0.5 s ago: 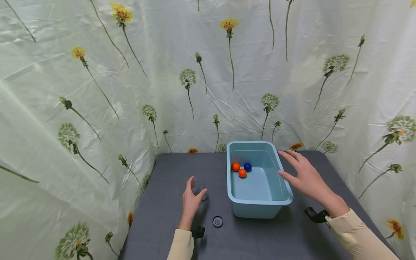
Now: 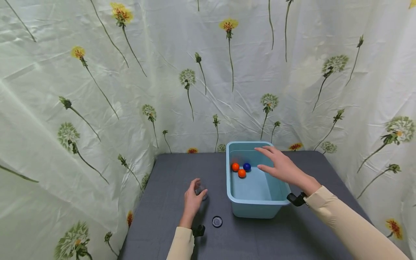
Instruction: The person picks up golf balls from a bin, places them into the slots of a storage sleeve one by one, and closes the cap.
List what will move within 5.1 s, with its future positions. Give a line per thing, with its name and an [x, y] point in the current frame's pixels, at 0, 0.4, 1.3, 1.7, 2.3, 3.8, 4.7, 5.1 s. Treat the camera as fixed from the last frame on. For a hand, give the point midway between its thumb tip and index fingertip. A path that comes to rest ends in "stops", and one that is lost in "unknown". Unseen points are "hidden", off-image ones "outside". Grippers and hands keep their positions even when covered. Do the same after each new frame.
orange golf ball: [242, 173] [242, 173] [242, 173] [241, 175] [241, 178] [241, 174] [231, 171] [226, 172]
clear plastic ball sleeve: [203, 190] [203, 190] [202, 189] [202, 189] [202, 188] [203, 183] [212, 180] [213, 181]
left hand: [201, 185] [205, 185] [205, 186] [206, 186] [205, 186] [206, 182] [211, 182] [212, 182]
right hand: [256, 159] [244, 159] [239, 171] [239, 177] [239, 181] [239, 177] [228, 173] [224, 174]

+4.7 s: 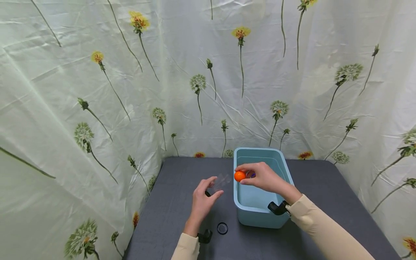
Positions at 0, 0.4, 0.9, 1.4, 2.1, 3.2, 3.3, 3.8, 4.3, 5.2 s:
orange golf ball: [240, 176] [235, 177] [234, 177] [224, 185] [212, 192] [207, 190] stops
right hand: [236, 178] [232, 179] [231, 180] [232, 178] [238, 168] [247, 169] [248, 170] [250, 174] [254, 176] [253, 179]

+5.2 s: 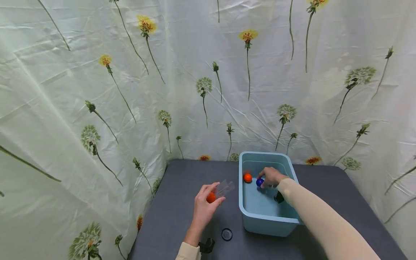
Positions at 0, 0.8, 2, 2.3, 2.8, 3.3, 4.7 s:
blue golf ball: [260, 183] [263, 177] [259, 172] [255, 175] [243, 182] [240, 185] [221, 194]
right hand: [259, 184] [261, 180] [256, 174] [252, 176] [240, 183] [237, 187] [245, 171]

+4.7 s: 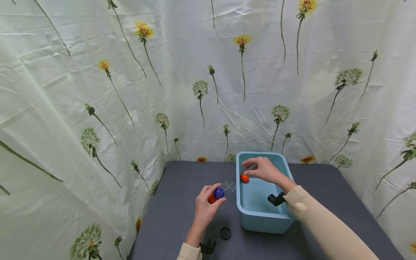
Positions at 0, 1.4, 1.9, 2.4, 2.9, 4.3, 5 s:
orange golf ball: [245, 178] [244, 177] [246, 181] [247, 187] [250, 186] [252, 181] [240, 188]
right hand: [242, 170] [243, 178] [245, 181] [246, 188] [250, 189] [250, 185] [237, 190]

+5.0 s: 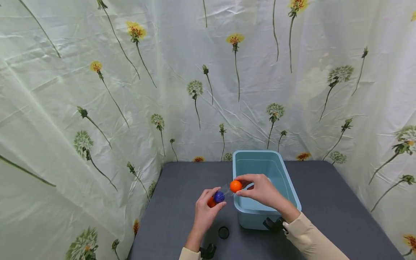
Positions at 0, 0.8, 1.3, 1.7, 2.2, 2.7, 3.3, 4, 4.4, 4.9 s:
orange golf ball: [212, 202] [208, 203] [195, 203] [187, 207] [187, 212] [188, 216] [191, 216] [193, 218] [195, 218] [201, 220]
blue golf ball: [219, 197] [216, 197] [202, 196] [193, 200] [193, 205] [194, 208] [197, 210] [199, 212] [202, 212] [208, 214]
orange golf ball: [236, 186] [224, 192] [209, 189] [200, 192] [199, 197] [201, 200] [203, 202] [206, 204] [209, 205] [216, 207]
clear plastic ball sleeve: [221, 196] [218, 197] [203, 195] [194, 199] [193, 204] [195, 208] [198, 209] [200, 211] [203, 211] [209, 213]
round black cap: [224, 233] [224, 233] [224, 233] [224, 233] [224, 233] [223, 233] [223, 234] [220, 231] [217, 223] [225, 216]
left hand: [222, 196] [219, 198] [204, 196] [195, 199] [195, 203] [196, 206] [198, 208] [201, 209] [205, 210] [211, 212]
right hand: [233, 188] [227, 192] [220, 204] [209, 226] [211, 233] [217, 236] [220, 238] [217, 235] [214, 226] [221, 218]

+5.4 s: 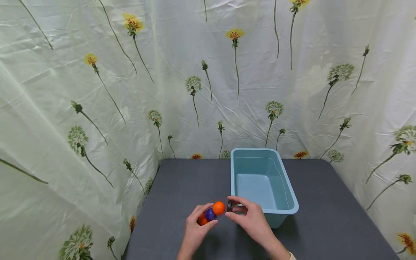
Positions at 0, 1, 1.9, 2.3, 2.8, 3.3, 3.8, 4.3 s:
blue golf ball: [211, 214] [216, 219] [218, 219] [215, 215] [212, 212] [209, 217] hidden hidden
orange golf ball: [219, 209] [225, 215] [227, 215] [223, 210] [218, 207] [211, 212] [210, 217] [215, 221]
clear plastic ball sleeve: [212, 214] [217, 219] [220, 219] [216, 214] [213, 212] [209, 215] [209, 218] [213, 222]
round black cap: [229, 207] [233, 213] [234, 213] [230, 208] [223, 203] [211, 204] [210, 210] [214, 213]
left hand: [213, 213] [219, 220] [223, 219] [220, 216] [216, 212] [211, 211] [212, 218] [216, 221]
right hand: [225, 208] [225, 216] [227, 215] [224, 210] [229, 203] [251, 197] [268, 199] [280, 200]

